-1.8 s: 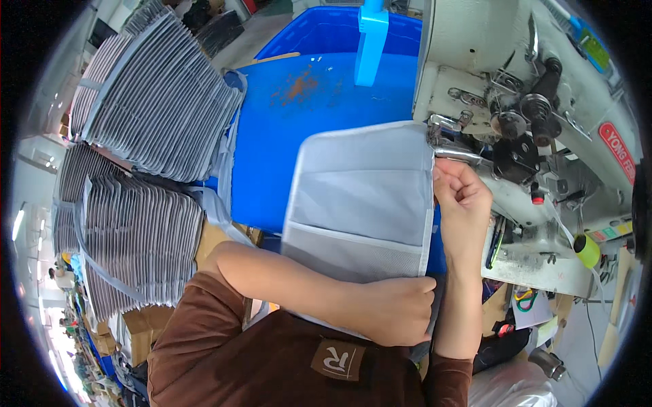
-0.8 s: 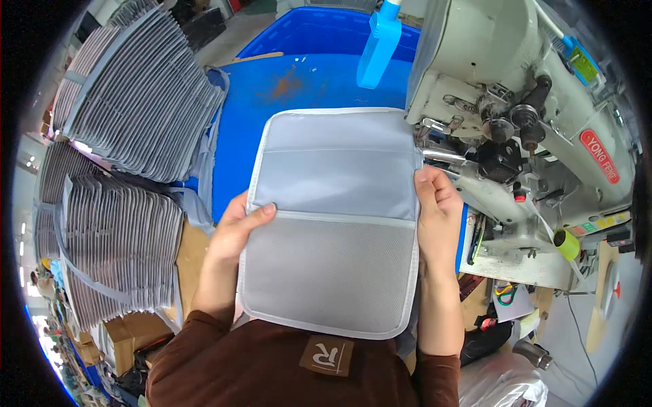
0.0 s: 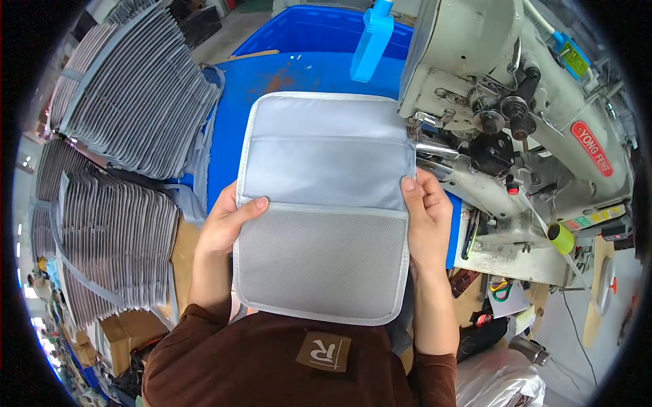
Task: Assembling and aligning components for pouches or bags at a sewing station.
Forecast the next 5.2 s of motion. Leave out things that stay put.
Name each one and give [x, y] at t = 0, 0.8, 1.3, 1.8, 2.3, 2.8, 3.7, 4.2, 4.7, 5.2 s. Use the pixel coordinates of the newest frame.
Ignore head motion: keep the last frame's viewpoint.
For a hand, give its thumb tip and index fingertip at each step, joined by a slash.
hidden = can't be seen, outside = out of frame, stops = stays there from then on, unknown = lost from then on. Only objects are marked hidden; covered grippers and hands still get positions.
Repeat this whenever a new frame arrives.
gray pouch with mesh pocket and bound edges: [326, 206] [326, 187] [326, 150] [314, 139] [294, 125] [302, 31] hidden hidden hidden hidden
pink pouch shell: hidden hidden hidden hidden hidden hidden [324, 169] [305, 158] [338, 158] [318, 183]
left hand: [264, 201]/[271, 179] [264, 171]/[273, 156] [264, 116]/[273, 119] [275, 102]/[285, 110] [276, 99]/[278, 101] outside [332, 172]/[339, 158] [408, 150]/[402, 142] [321, 220]/[327, 205] [263, 232]/[265, 223]
right hand: [408, 178]/[399, 169] [415, 173]/[400, 158] [405, 157]/[388, 150] [376, 199]/[378, 194] [367, 207]/[370, 199] [382, 209]/[384, 205] [510, 206]/[530, 197] [532, 207]/[538, 203] [355, 217]/[363, 194] [349, 250]/[346, 243]

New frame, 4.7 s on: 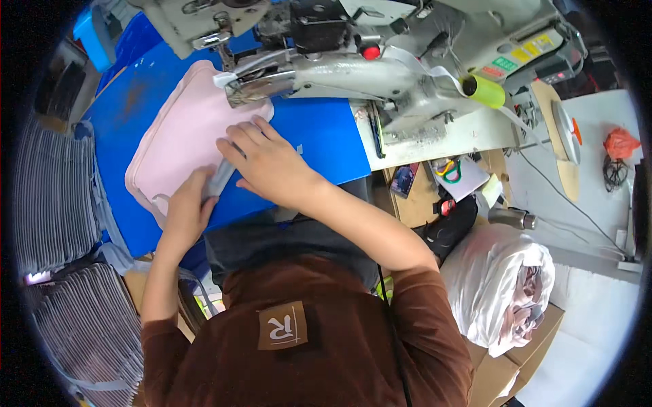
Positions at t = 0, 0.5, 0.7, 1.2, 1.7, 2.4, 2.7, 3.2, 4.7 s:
pink pouch shell: [194, 132] [192, 166] [187, 176] [181, 174] [153, 232] [116, 209] [171, 191] [192, 176] [139, 183]
gray lining panel with mesh pocket: hidden hidden hidden hidden [118, 168] [154, 266] [182, 235] [187, 225] [173, 228]
left hand: [216, 197]/[213, 180] [181, 239]/[177, 230] [87, 224]/[70, 214] unknown
right hand: [241, 176]/[234, 150] [257, 210]/[251, 204] [257, 212]/[257, 204] [248, 210]/[250, 198] [190, 150]/[160, 135] [194, 197]/[185, 182] [236, 184]/[234, 175] [419, 65]/[429, 46] [282, 189]/[291, 178]

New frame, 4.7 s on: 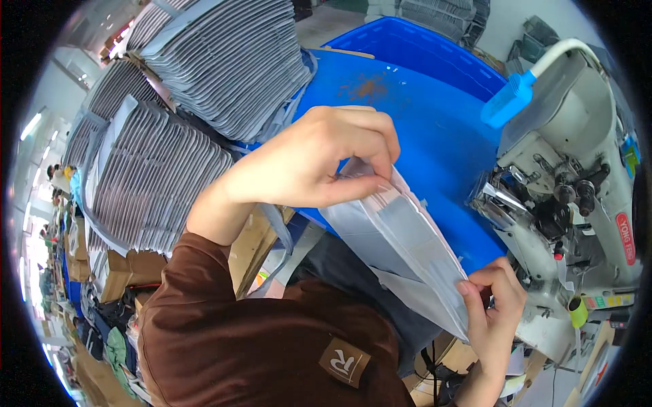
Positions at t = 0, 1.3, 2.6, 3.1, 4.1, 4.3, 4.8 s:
pink pouch shell: [405, 191] [446, 234] [455, 270] [473, 216] [481, 196] [481, 196] [476, 193]
gray lining panel with mesh pocket: [387, 239] [396, 240] [422, 207] [443, 185] [446, 152] [448, 147] [448, 152]
left hand: [379, 188]/[377, 179] [431, 228]/[430, 205] [482, 164]/[487, 134] [437, 255]/[461, 241] [459, 212]/[477, 199] [459, 210]/[475, 198] [450, 211]/[467, 204]
right hand: [459, 284]/[472, 285] [452, 277]/[465, 273] [485, 208]/[481, 203] [451, 255]/[454, 272] [475, 208]/[467, 225] [473, 205]/[466, 220] [446, 205]/[449, 220]

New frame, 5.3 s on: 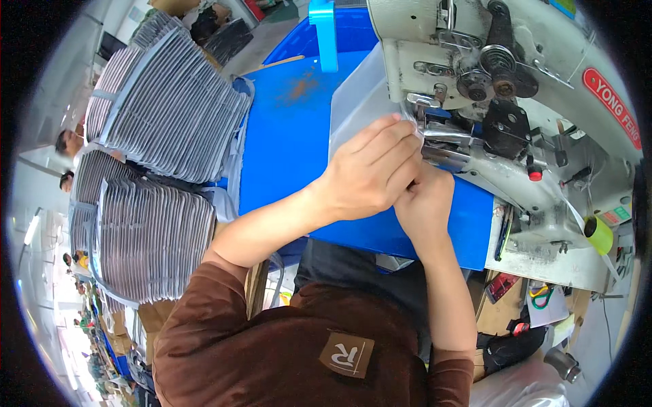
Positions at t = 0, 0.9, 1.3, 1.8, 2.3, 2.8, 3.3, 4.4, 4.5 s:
pink pouch shell: [416, 130] [408, 210] [416, 208] [415, 201] [416, 171] [415, 148] hidden [416, 133] [415, 133]
gray lining panel with mesh pocket: [365, 107] [344, 204] [342, 198] [348, 161] [349, 163] [349, 121] [347, 97] [342, 116] [340, 115]
left hand: [406, 174]/[416, 153] [400, 150]/[387, 117] [403, 133]/[393, 110] [383, 241]/[406, 197] [388, 239]/[410, 212] [400, 170]/[415, 151] [387, 142]/[398, 132] [401, 162]/[410, 149] [402, 161]/[411, 148]
right hand: [392, 172]/[400, 177] [419, 160]/[415, 164] [422, 168]/[423, 152] [424, 167]/[424, 157] [415, 212]/[416, 227] [418, 156]/[417, 170] [398, 149]/[401, 154] [390, 164]/[397, 169] [390, 163]/[397, 168]

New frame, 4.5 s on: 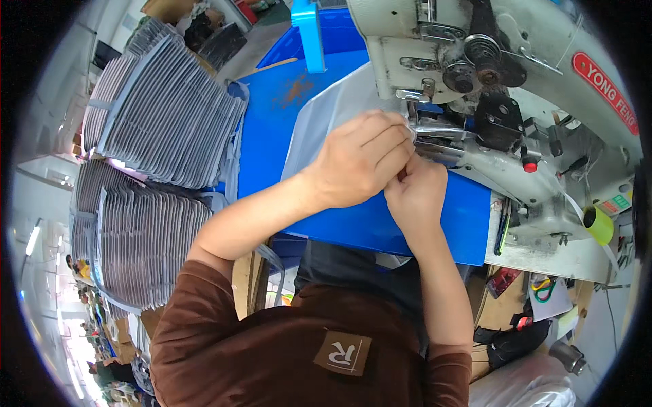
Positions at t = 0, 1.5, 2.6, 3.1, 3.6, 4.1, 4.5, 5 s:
pink pouch shell: [410, 132] [413, 222] [410, 176] [413, 157] [410, 136] [406, 141] [413, 140] [383, 166]
gray lining panel with mesh pocket: [334, 117] [348, 200] [356, 160] [357, 142] [354, 114] [367, 107] [355, 105] [340, 103]
left hand: [397, 160]/[406, 147] [397, 96]/[384, 100] [384, 247]/[392, 229] [395, 221]/[406, 200] [401, 171]/[410, 152] [368, 152]/[371, 130] [388, 160]/[398, 148] [398, 161]/[410, 140]
right hand: [386, 163]/[393, 167] [415, 174]/[417, 146] [412, 226]/[420, 196] [418, 189]/[419, 165] [419, 158]/[414, 157] [391, 162]/[401, 181] [385, 165]/[396, 174] [387, 162]/[396, 165]

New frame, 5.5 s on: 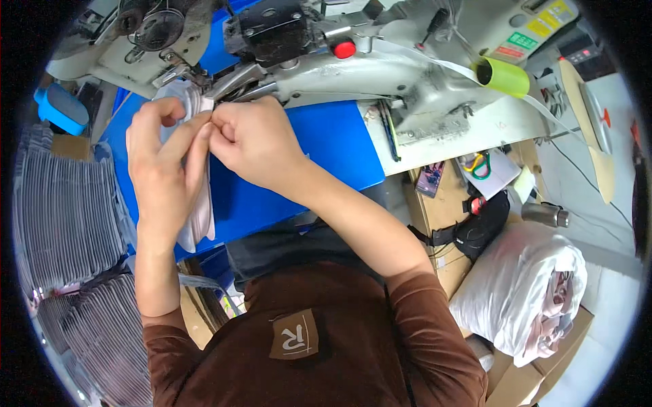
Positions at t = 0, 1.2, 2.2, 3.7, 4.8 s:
pink pouch shell: [204, 193] [225, 188] [276, 158] [237, 142] [240, 117]
gray lining panel with mesh pocket: [183, 112] [180, 177] [211, 189] [181, 177] [176, 135]
left hand: [204, 131]/[200, 117] [225, 115]/[228, 78] [221, 79]/[230, 78] [255, 222]/[247, 197] [227, 166]/[213, 168]
right hand: [209, 132]/[223, 136] [237, 132]/[242, 144] [257, 127]/[247, 114] [267, 189]/[276, 193] [238, 139]/[256, 150]

